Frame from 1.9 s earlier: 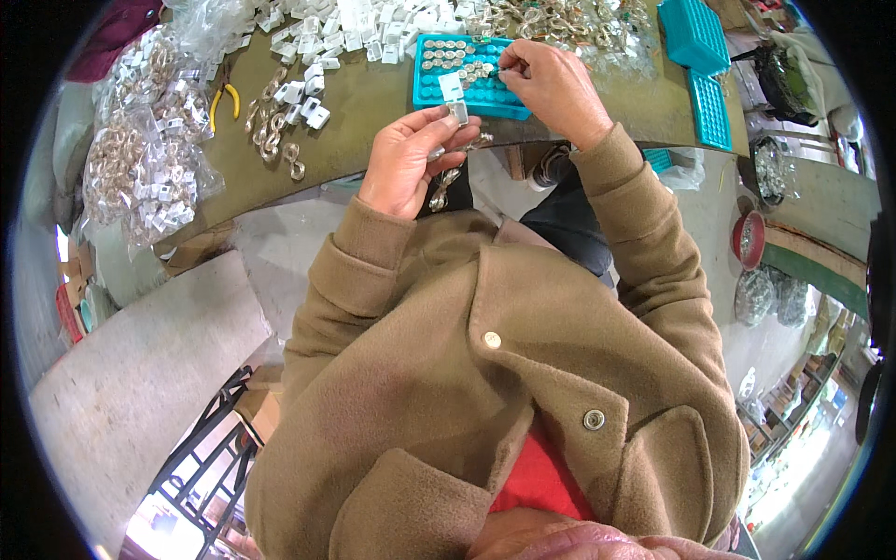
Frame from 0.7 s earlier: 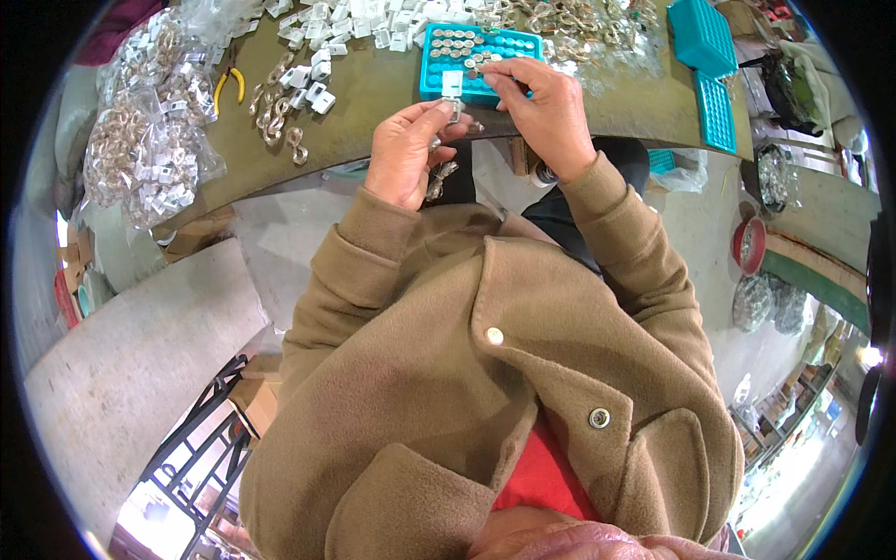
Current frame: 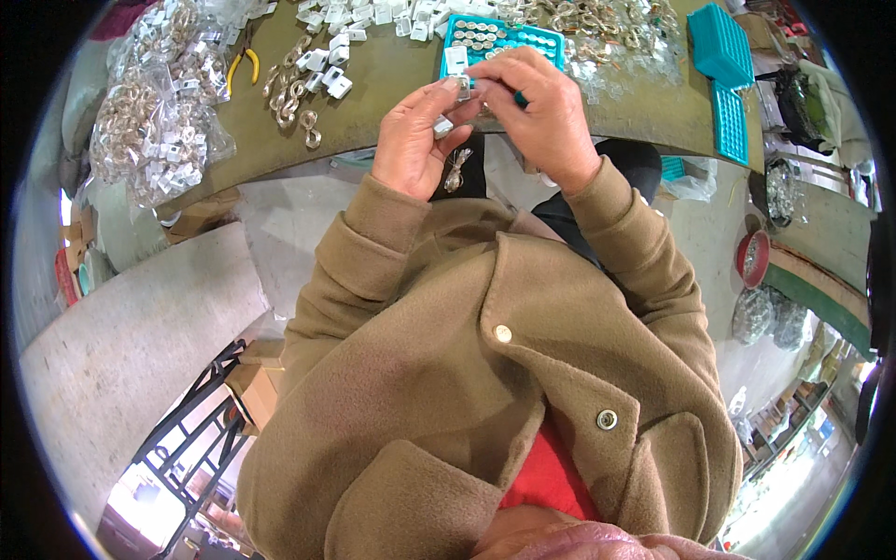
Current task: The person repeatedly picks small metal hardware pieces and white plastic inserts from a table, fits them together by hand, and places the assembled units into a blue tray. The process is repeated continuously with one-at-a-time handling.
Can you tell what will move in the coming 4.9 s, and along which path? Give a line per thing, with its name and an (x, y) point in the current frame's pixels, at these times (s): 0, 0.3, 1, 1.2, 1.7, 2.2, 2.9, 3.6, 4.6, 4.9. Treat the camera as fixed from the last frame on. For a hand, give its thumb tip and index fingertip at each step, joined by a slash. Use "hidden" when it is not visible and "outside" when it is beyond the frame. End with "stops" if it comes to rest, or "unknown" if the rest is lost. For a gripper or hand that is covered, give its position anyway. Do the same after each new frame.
white battery case with coiled light wire: (459, 77) (467, 74) (473, 74) (475, 74) (477, 76) (479, 76) (499, 73) (510, 102) (541, 140) (541, 139)
white battery case with coiled light wire: (444, 127) (450, 129) (452, 128) (457, 134) (460, 131) (469, 152) (475, 138) (483, 150) (514, 169) (514, 169)
left hand: (447, 82)/(460, 80) (458, 89)/(467, 83) (465, 91)/(468, 82) (467, 88)/(470, 81) (470, 90)/(479, 93) (478, 97)/(480, 85) (482, 96)/(494, 91) (487, 93)/(501, 95) (536, 136)/(550, 144) (531, 132)/(547, 143)
right hand: (488, 85)/(480, 71) (478, 91)/(479, 82) (489, 93)/(489, 85) (492, 89)/(489, 79) (491, 85)/(485, 67) (495, 90)/(488, 83) (496, 75)/(497, 94) (520, 112)/(501, 86) (586, 130)/(603, 108) (595, 139)/(602, 122)

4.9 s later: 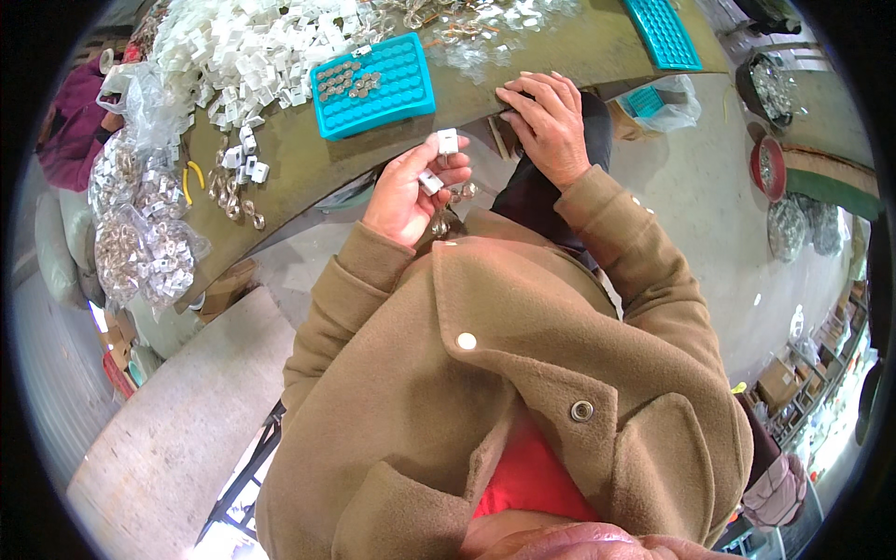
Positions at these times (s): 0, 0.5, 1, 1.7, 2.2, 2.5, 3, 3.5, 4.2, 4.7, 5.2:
white battery case with coiled light wire: (447, 141) (445, 136) (416, 131) (384, 142) (369, 149) (225, 159) (240, 160) hidden hidden hidden hidden
white battery case with coiled light wire: (430, 182) (425, 181) (402, 181) (370, 186) hidden hidden hidden hidden hidden hidden hidden
coiled light wire with green circuit board: hidden hidden hidden hidden hidden hidden hidden outside (317, 95) (339, 128) (348, 135)
left hand: (430, 140)/(456, 142) (423, 134)/(452, 134) (392, 130)/(420, 127) (366, 139)/(391, 137) (363, 153)/(368, 150) (228, 158)/(220, 145) (244, 162)/(227, 150) (278, 138)/(280, 113) (323, 91)/(317, 80) (334, 110)/(333, 116) (336, 124)/(335, 131)
right hand: (508, 114)/(505, 94) (493, 97)/(480, 87) (433, 107)/(418, 107) (402, 131)/(395, 130) (394, 137)/(388, 131) (432, 34)/(428, 30) (369, 46)/(364, 37) outside (315, 71)/(319, 57) (350, 101)/(341, 87) (364, 107)/(345, 84)

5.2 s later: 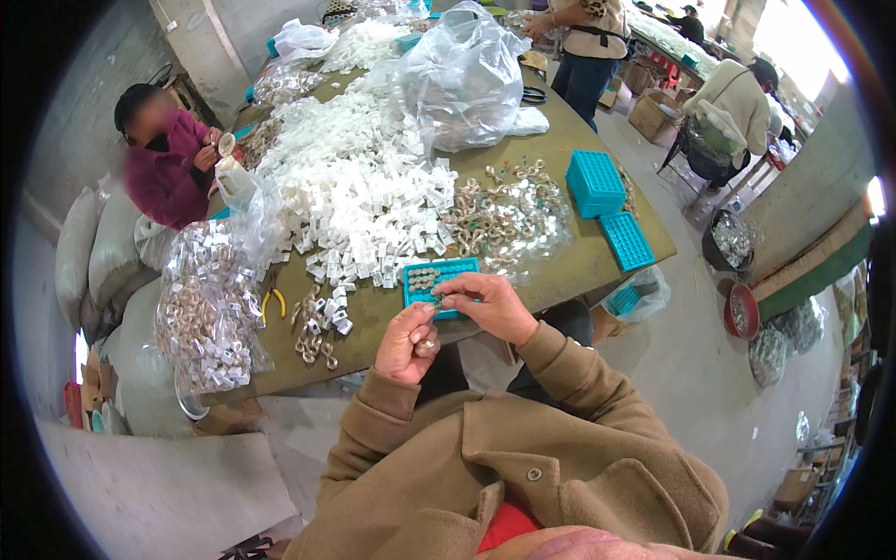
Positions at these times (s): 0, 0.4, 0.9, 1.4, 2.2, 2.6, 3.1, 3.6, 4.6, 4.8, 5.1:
coiled light wire with green circuit board: (434, 316) (439, 305) (451, 310) (455, 329) (459, 335) (453, 343) (447, 338) (443, 345) (445, 337) stops
white hinged plastic case: hidden hidden hidden hidden (385, 275) (380, 300) (378, 297) (408, 319) (418, 291) (418, 291) (411, 297)
left hand: (427, 308)/(425, 312) (429, 306)/(428, 308) (446, 307)/(445, 306) (444, 332)/(442, 329) (388, 283)/(375, 281) (381, 303)/(370, 304) (377, 304)/(378, 308) (395, 313)/(402, 314) (415, 308)/(411, 289) (415, 307)/(412, 288) (411, 308)/(413, 300)
right hand: (448, 301)/(438, 283) (450, 294)/(453, 290) (456, 294)/(457, 289) (454, 303)/(458, 305) (448, 311)/(451, 312) (442, 318)/(444, 319) (434, 315)/(435, 314) (425, 317)/(423, 314) stops

